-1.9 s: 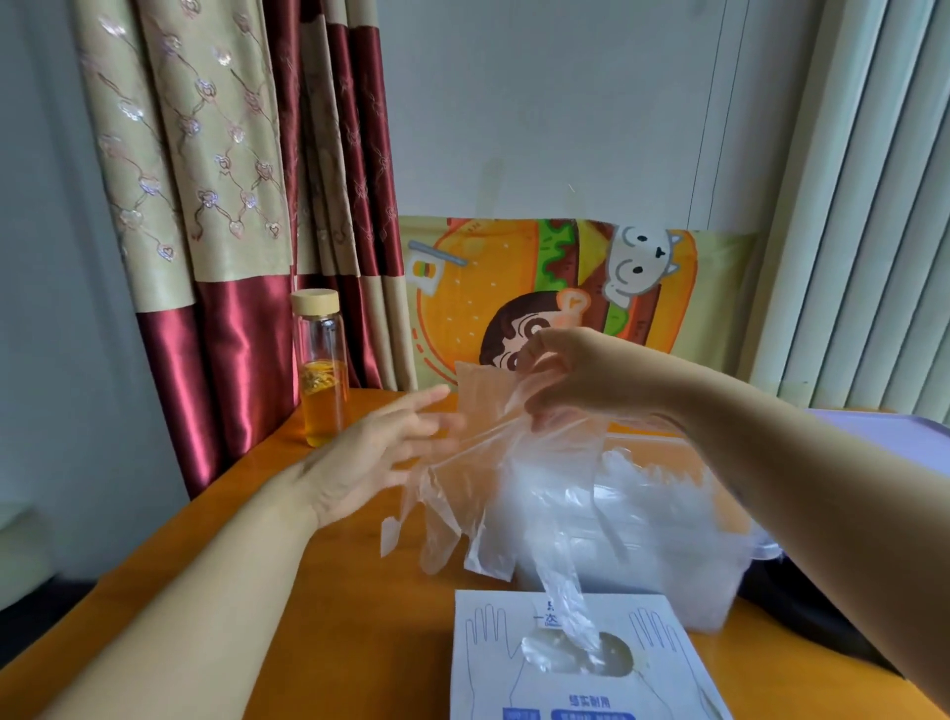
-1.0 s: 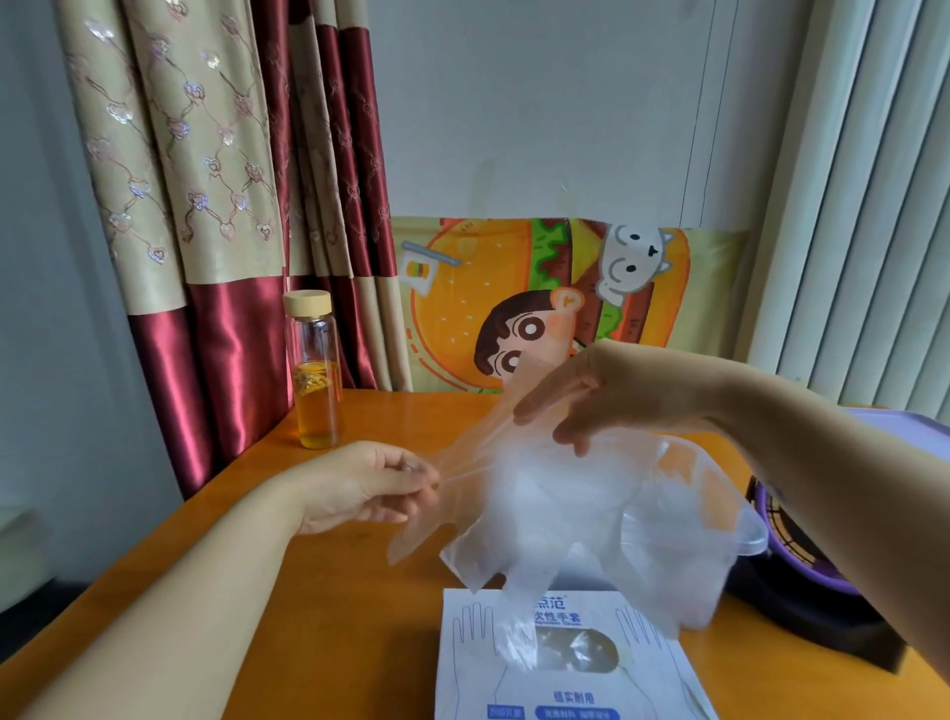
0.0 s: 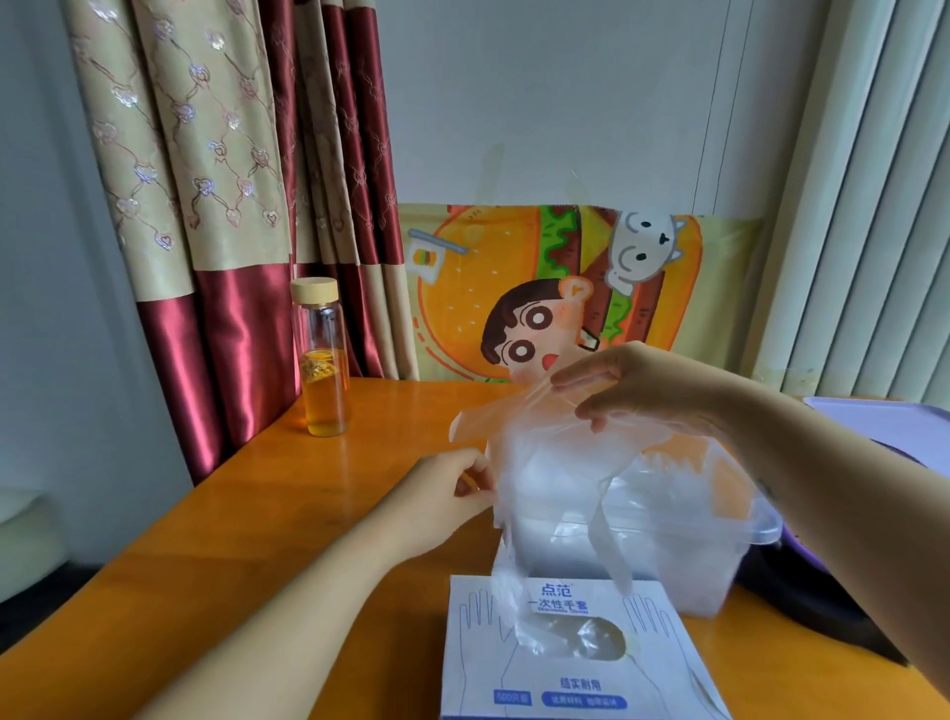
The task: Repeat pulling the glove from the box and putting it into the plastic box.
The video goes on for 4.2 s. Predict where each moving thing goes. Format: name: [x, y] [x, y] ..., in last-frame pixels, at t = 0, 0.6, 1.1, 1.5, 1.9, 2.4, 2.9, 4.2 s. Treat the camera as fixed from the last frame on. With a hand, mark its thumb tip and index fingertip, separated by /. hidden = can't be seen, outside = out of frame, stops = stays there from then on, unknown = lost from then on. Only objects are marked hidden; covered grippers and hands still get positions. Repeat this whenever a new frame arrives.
clear plastic glove: [564, 468] [575, 466] [619, 483] [603, 496] [611, 496] hidden hidden hidden
clear plastic glove: hidden hidden hidden hidden hidden hidden [574, 622] [611, 483]
left hand: [498, 489]/[499, 490] [524, 385]/[544, 365] [606, 507]/[604, 468] [575, 503]/[577, 486] [602, 510]/[590, 472] [559, 678]/[568, 568] [551, 693]/[553, 579] [635, 496]/[636, 433]
right hand: [581, 416]/[545, 383] [628, 453]/[614, 414] [637, 476]/[622, 434] [625, 497]/[625, 483] [641, 514]/[627, 481] [580, 635]/[550, 629] [564, 571]/[558, 574] [618, 502]/[605, 521]

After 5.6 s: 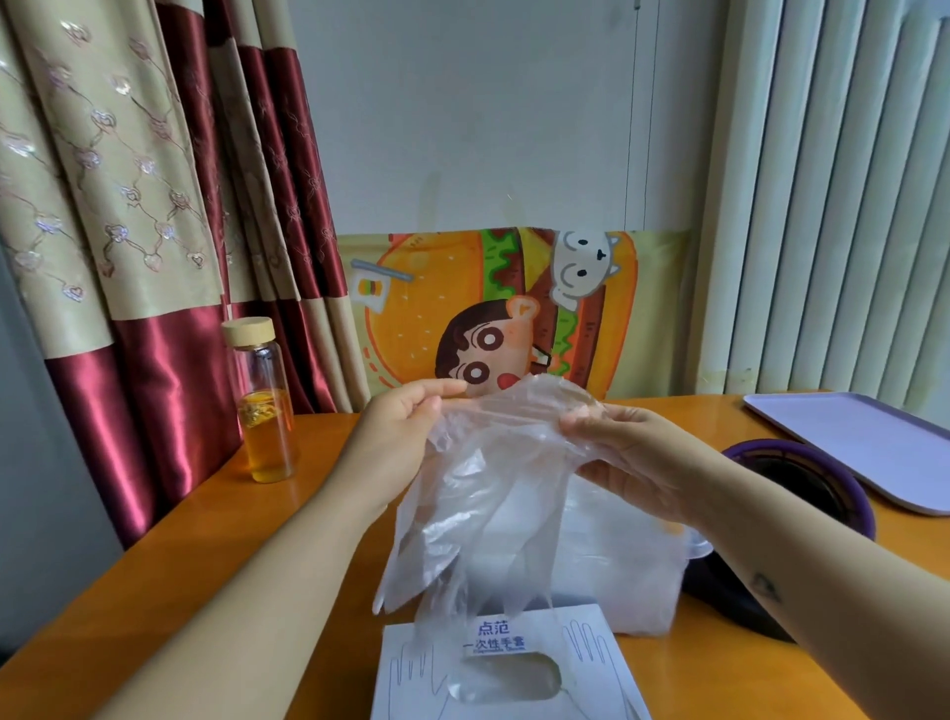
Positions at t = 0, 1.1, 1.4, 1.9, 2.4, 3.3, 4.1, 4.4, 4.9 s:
clear plastic glove: [490, 482] [545, 500] [548, 512] [534, 527] [492, 543] [504, 440] [570, 505] [579, 513] [555, 518]
left hand: [434, 393]/[471, 381] [515, 510]/[520, 494] [529, 512]/[535, 486] [505, 517]/[508, 510] [535, 512]/[517, 470] [459, 354]/[461, 331] [528, 509]/[544, 488] [539, 526]/[553, 506] [508, 526]/[530, 504]
right hand: [560, 421]/[539, 421] [600, 469]/[602, 433] [562, 493]/[542, 456] [576, 548]/[555, 491] [571, 565]/[552, 496] [561, 381]/[544, 391] [610, 513]/[597, 460] [602, 471]/[582, 440] [595, 546]/[570, 503]

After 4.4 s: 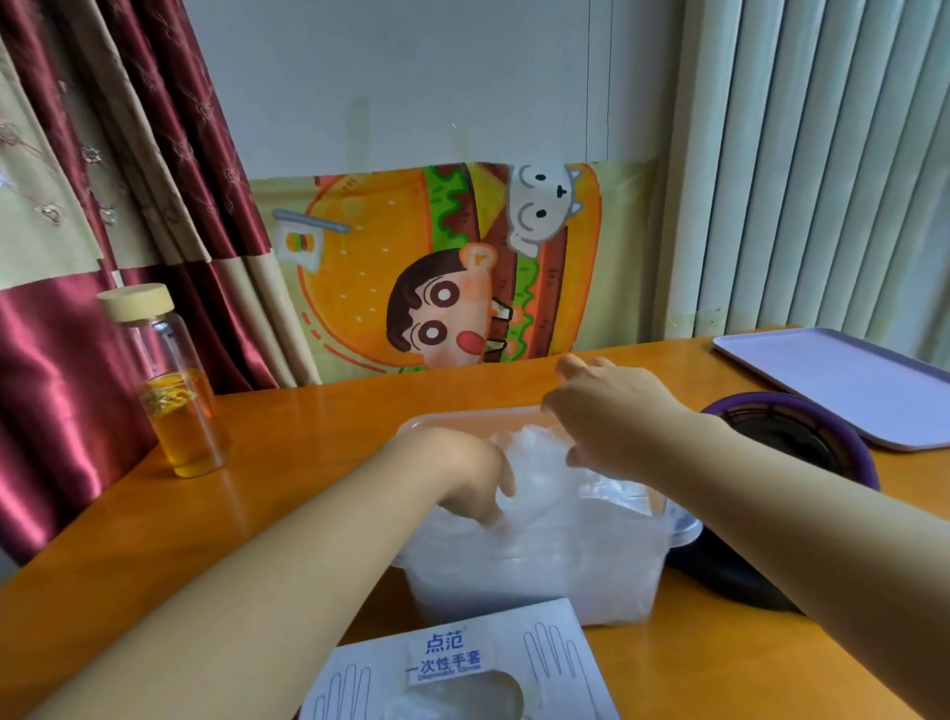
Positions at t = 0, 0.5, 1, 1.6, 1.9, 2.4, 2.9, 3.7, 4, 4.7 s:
clear plastic glove: [542, 490] [517, 495] [517, 499] hidden hidden hidden hidden hidden hidden hidden
clear plastic glove: hidden hidden hidden hidden hidden [450, 703] [440, 690] [472, 582] [440, 539] [459, 551]
left hand: [496, 511]/[513, 483] [462, 512]/[488, 481] [467, 536]/[460, 517] outside/[452, 602] outside/[445, 659] outside/[448, 644] outside/[437, 671] [416, 485]/[425, 520] [371, 458]/[387, 461] [499, 563]/[486, 398]
right hand: [566, 442]/[543, 406] [562, 523]/[534, 475] [564, 514]/[534, 461] [479, 701]/[449, 708] [442, 715]/[452, 688] [442, 623]/[437, 634] [415, 585]/[416, 589] [457, 540]/[484, 557] [504, 548]/[481, 505] [446, 507]/[472, 527]

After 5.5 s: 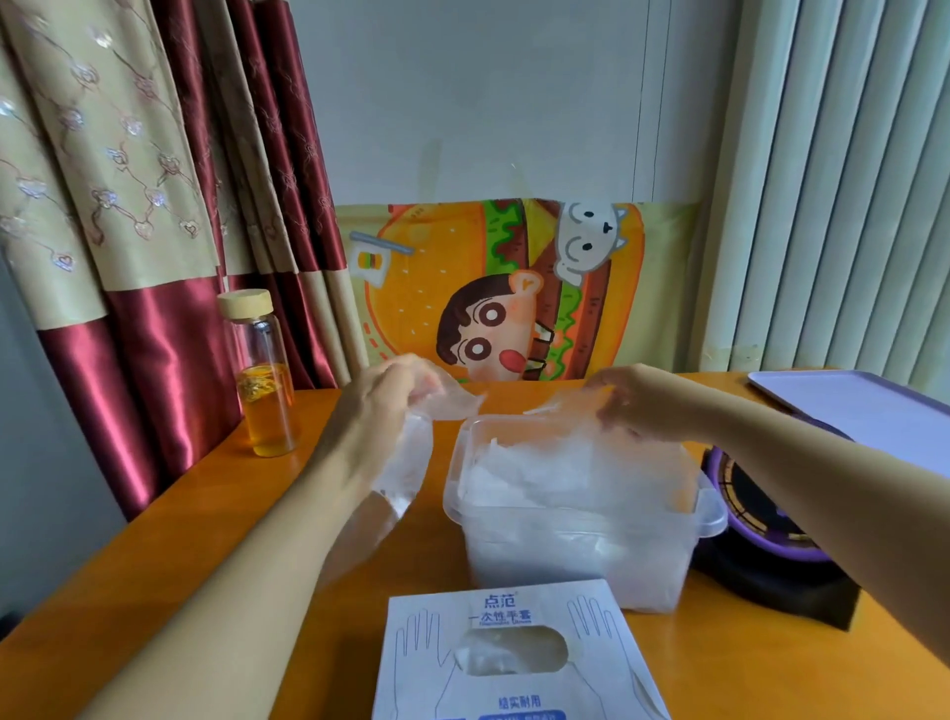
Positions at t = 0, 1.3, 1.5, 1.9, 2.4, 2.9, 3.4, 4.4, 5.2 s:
clear plastic glove: [594, 453] [593, 477] [579, 494] [571, 492] [559, 490] hidden hidden hidden hidden
clear plastic glove: [393, 460] [426, 458] [413, 465] [417, 462] [436, 444] [489, 388] [509, 401] [571, 482] [554, 487]
left hand: [430, 364]/[441, 396] [542, 498]/[543, 480] [531, 488]/[550, 479] [537, 495]/[548, 498] [499, 495]/[505, 489] [527, 315]/[527, 314] [464, 330]/[474, 320] [520, 503]/[566, 486] [554, 462]/[563, 412]
right hand: [598, 412]/[575, 385] [571, 436]/[562, 399] [562, 485]/[543, 456] [588, 510]/[571, 479] [580, 514]/[564, 477] [536, 355]/[560, 352] [583, 356]/[559, 348] [599, 461]/[583, 429] [594, 497]/[570, 452]

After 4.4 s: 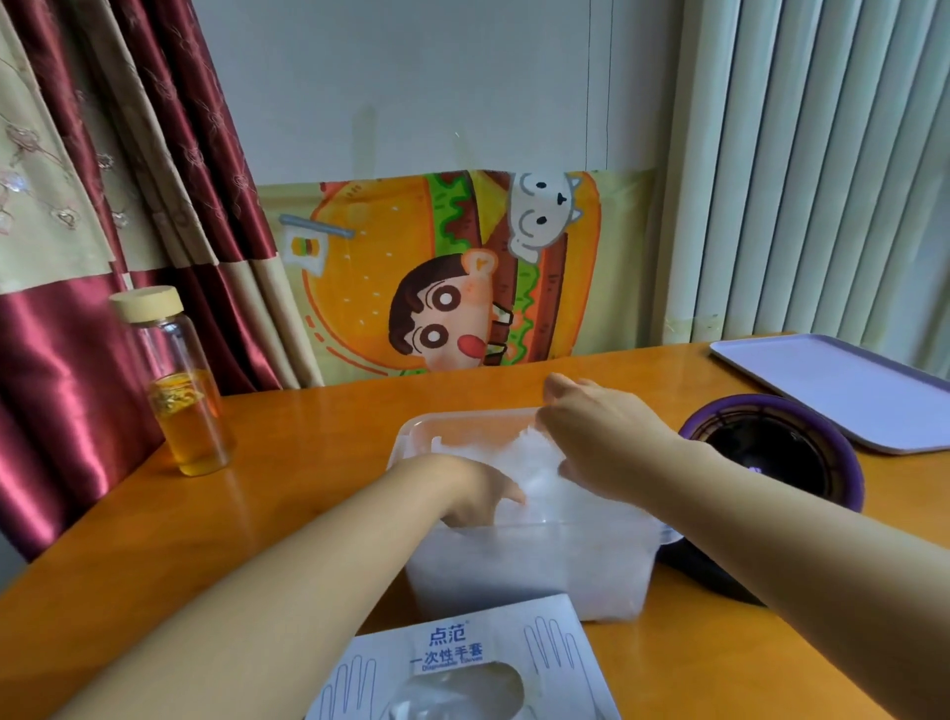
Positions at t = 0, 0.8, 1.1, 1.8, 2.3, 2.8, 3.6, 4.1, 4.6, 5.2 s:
clear plastic glove: [527, 482] [506, 493] hidden hidden hidden hidden hidden hidden hidden hidden
clear plastic glove: hidden hidden hidden [431, 697] [441, 700] [442, 631] [465, 486] [444, 458] [498, 481] [524, 490]
left hand: [471, 511]/[523, 485] [501, 468]/[512, 408] [446, 650]/[461, 597] outside/[451, 619] outside/[443, 647] outside/[436, 670] [446, 432]/[446, 440] [423, 396]/[420, 409] [485, 411]/[503, 394] [471, 507]/[511, 479]
right hand: [555, 460]/[537, 423] [549, 502]/[523, 451] [478, 665]/[454, 667] [450, 686]/[446, 683] [419, 624]/[415, 612] [453, 505]/[448, 507] [568, 396]/[563, 457] [491, 460]/[474, 429] [551, 472]/[544, 410] [554, 520]/[538, 473]

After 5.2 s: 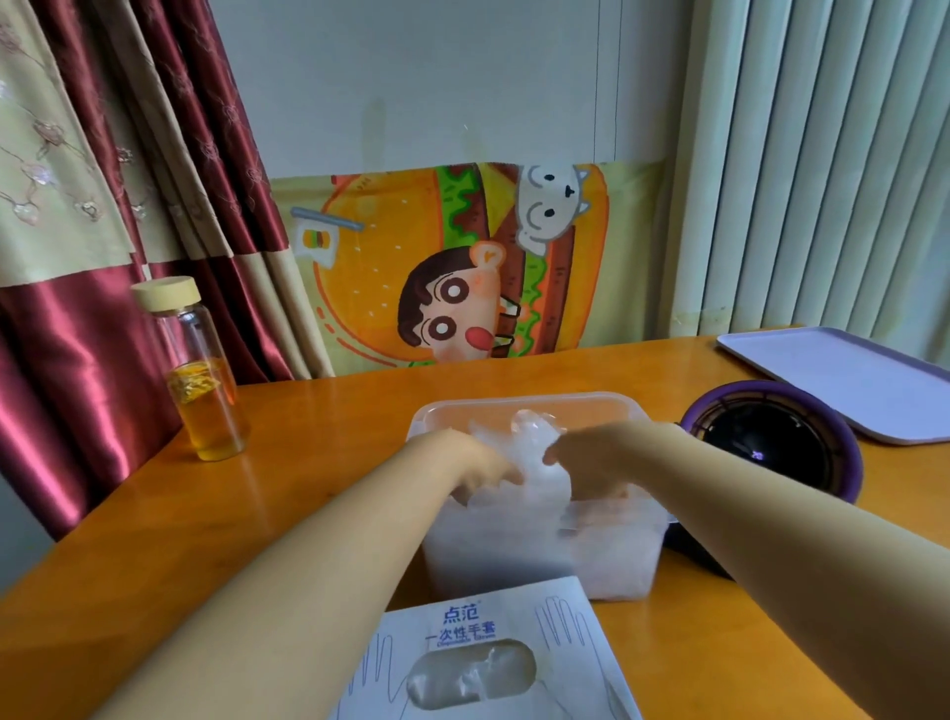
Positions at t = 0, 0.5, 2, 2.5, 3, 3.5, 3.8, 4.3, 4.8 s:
clear plastic glove: [531, 475] [511, 474] hidden hidden hidden hidden hidden hidden hidden
bunch of clear plastic gloves: hidden hidden [480, 625] [504, 600] [506, 573] [443, 629] [444, 601] [486, 616] [504, 619]
left hand: [480, 492]/[518, 466] [488, 438]/[513, 398] outside/[455, 628] outside/[464, 648] [460, 576]/[463, 500] [363, 630]/[431, 592] [488, 698]/[505, 585] [501, 671]/[503, 593] [467, 609]/[499, 561]
right hand: [560, 504]/[545, 459] [540, 457]/[532, 416] [459, 576]/[445, 580] [471, 487]/[448, 477] [497, 466]/[461, 456] [488, 672]/[452, 595] [486, 686]/[459, 595] [556, 622]/[547, 614] [542, 541]/[538, 540]

